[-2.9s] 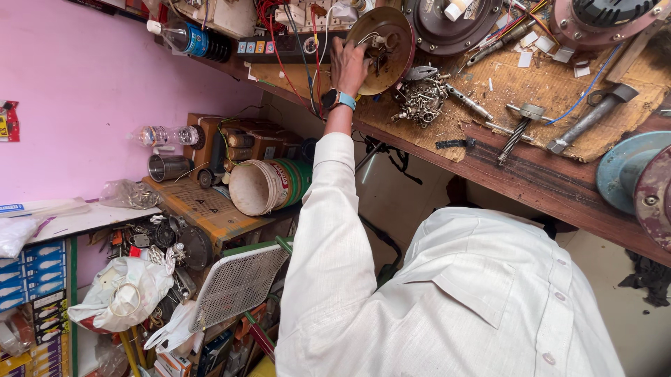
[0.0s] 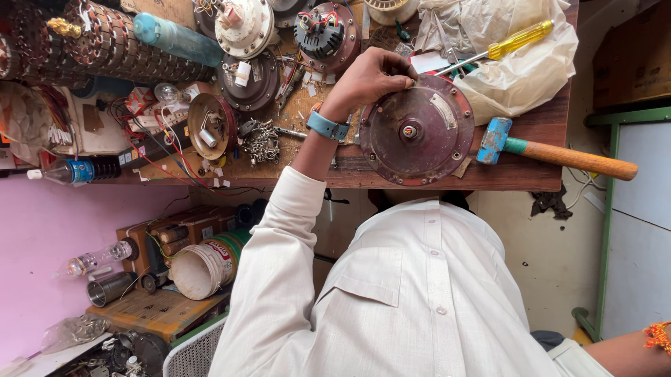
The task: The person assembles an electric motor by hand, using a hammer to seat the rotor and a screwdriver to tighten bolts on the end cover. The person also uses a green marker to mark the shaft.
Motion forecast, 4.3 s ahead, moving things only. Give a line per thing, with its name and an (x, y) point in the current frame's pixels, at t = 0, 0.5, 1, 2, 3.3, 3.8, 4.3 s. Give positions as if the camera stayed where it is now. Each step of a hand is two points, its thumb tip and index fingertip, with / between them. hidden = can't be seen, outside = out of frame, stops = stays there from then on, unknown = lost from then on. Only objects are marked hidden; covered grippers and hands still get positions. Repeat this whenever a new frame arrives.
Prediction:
maroon motor with end cover: (416, 130) (419, 126) (431, 119) (443, 111) (458, 111) (457, 119) (460, 116)
left hand: (408, 82)/(410, 78) (411, 79)/(413, 77) (422, 74)/(424, 63) (425, 66)/(446, 55) (446, 67)/(456, 61) (442, 77)/(462, 69) (444, 77)/(463, 64)

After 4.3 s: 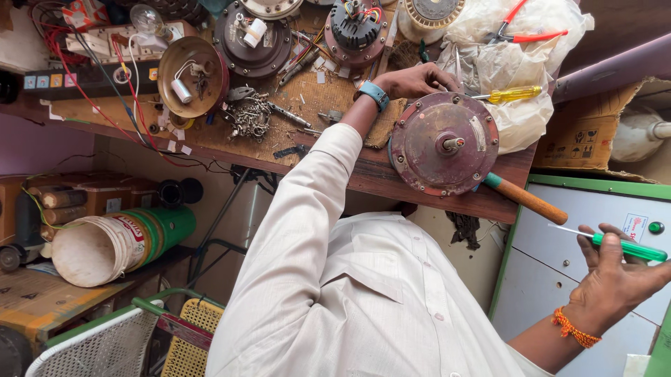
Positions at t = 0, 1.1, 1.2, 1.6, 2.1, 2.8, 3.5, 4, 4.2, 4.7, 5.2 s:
maroon motor with end cover: (445, 143) (445, 141) (446, 141) (445, 141) (445, 139) (444, 134) stops
green-handled screwdriver: (619, 245) (503, 100) (505, 100) (492, 91) (492, 84) (492, 68) (480, 56) (475, 63) (476, 65) (483, 61) (489, 56)
left hand: (457, 105)/(473, 99) (456, 102)/(463, 95) (456, 103)/(464, 95) (456, 102)/(463, 95) (456, 102)/(464, 95) (461, 89)/(478, 76) (465, 67)/(473, 64) (459, 84)/(471, 81) (463, 87)/(479, 81) (464, 83)/(479, 77) (462, 84)/(480, 71)
right hand: (610, 243)/(667, 242) (483, 101)/(533, 58) (484, 101)/(537, 56) (481, 100)/(484, 49) (477, 94)/(480, 43) (474, 82)/(487, 40) (464, 66)/(481, 32) (457, 72)/(467, 33) (454, 83)/(457, 37) (466, 70)/(474, 29) (468, 62)/(490, 20)

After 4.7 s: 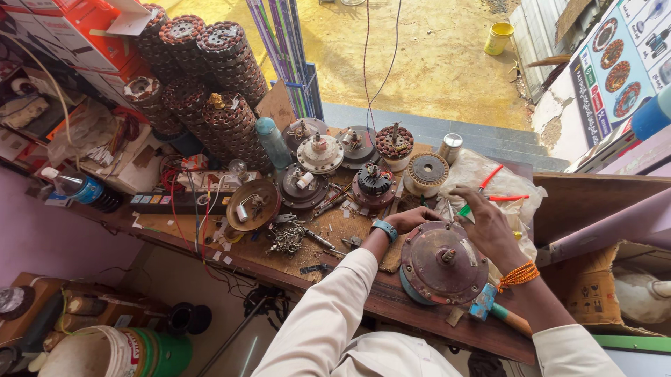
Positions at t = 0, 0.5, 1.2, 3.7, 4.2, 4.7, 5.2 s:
green-handled screwdriver: (464, 210) (470, 209) (463, 213) hidden hidden hidden (407, 273)
left hand: (456, 227)/(468, 225) (455, 228)/(468, 221) (452, 232)/(468, 218) (406, 219)/(406, 208) (242, 209)/(244, 200) (254, 216)/(251, 193) (328, 255)/(319, 251)
right hand: (454, 216)/(454, 191) (455, 212)/(465, 187) (455, 220)/(447, 193) (466, 259)/(474, 244) unknown

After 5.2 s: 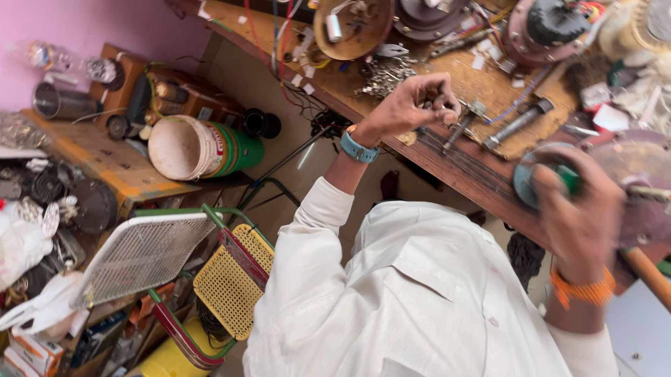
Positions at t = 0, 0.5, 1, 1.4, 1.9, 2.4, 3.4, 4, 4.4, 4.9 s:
green-handled screwdriver: (567, 180) (543, 154) (630, 171) (624, 170) (616, 169) (607, 168) (598, 191) outside outside outside
long thin bolt: (457, 105) (504, 136) hidden hidden hidden (560, 135) (555, 164) (628, 206) (647, 232) (625, 275)
left hand: (453, 118)/(440, 107) (510, 156)/(515, 136) (423, 24)/(427, 16) (360, 25)/(360, 16) (396, 27)/(394, 20) (516, 137)/(525, 128) (541, 169)/(544, 155) (607, 203)/(609, 195) (630, 235)/(636, 225) (617, 270)/(618, 254)
right hand: (538, 167)/(547, 157) (517, 144)/(519, 132) (592, 163)/(595, 153) (621, 213)/(630, 205) (635, 233)/(651, 230) (582, 139)/(590, 136) (576, 171)/(579, 163) (660, 214)/(659, 206) (669, 238)/outside (633, 287)/(643, 275)

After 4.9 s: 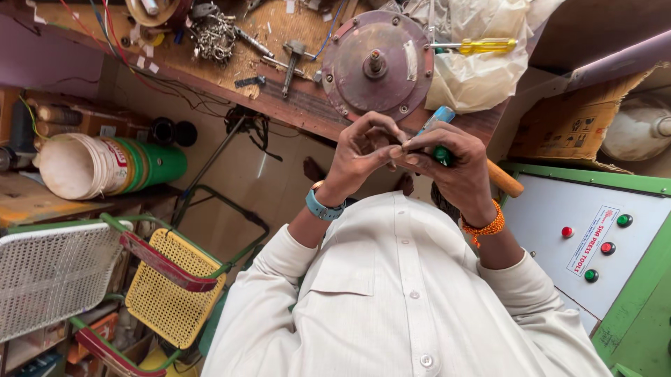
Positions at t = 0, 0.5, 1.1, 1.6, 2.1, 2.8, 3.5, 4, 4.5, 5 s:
maroon motor with end cover: (377, 66) (377, 66) (381, 70) (385, 67) (372, 44) (368, 33) (370, 33) (375, 32) stops
green-handled screwdriver: (442, 156) (485, 124) (436, 112) (465, 109) (456, 61) (405, 70) (409, 76) (408, 80) stops
long thin bolt: (399, 150) (447, 109) hidden hidden hidden hidden hidden hidden hidden hidden
left hand: (394, 148)/(393, 133) (411, 152)/(412, 140) (348, 115)/(344, 101) (348, 87)/(351, 97) unknown
right hand: (405, 158)/(408, 144) (452, 110)/(454, 105) (413, 107)/(418, 102) (435, 102)/(438, 88) (425, 60)/(425, 58) (386, 77)/(381, 73) (389, 77)/(381, 73) (389, 79)/(386, 76) stops

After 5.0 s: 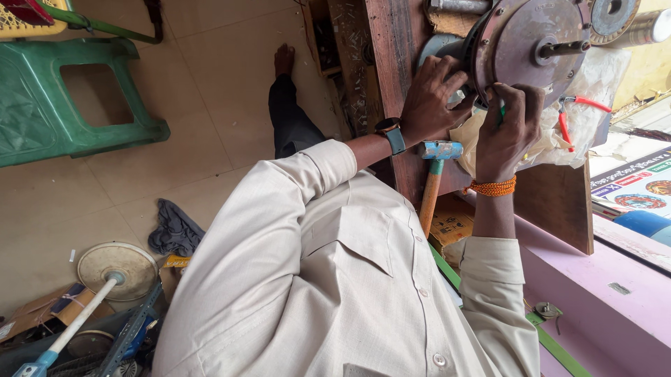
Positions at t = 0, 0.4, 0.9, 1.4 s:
green-handled screwdriver: (501, 111) (504, 113) (498, 102) (572, 139)
left hand: (475, 102)/(464, 73) (478, 96)/(469, 80) (453, 83)/(448, 69) (489, 105)/(482, 76)
right hand: (494, 92)/(499, 87) (493, 94)/(499, 90) (486, 95)/(497, 102) (594, 160)/(587, 142)

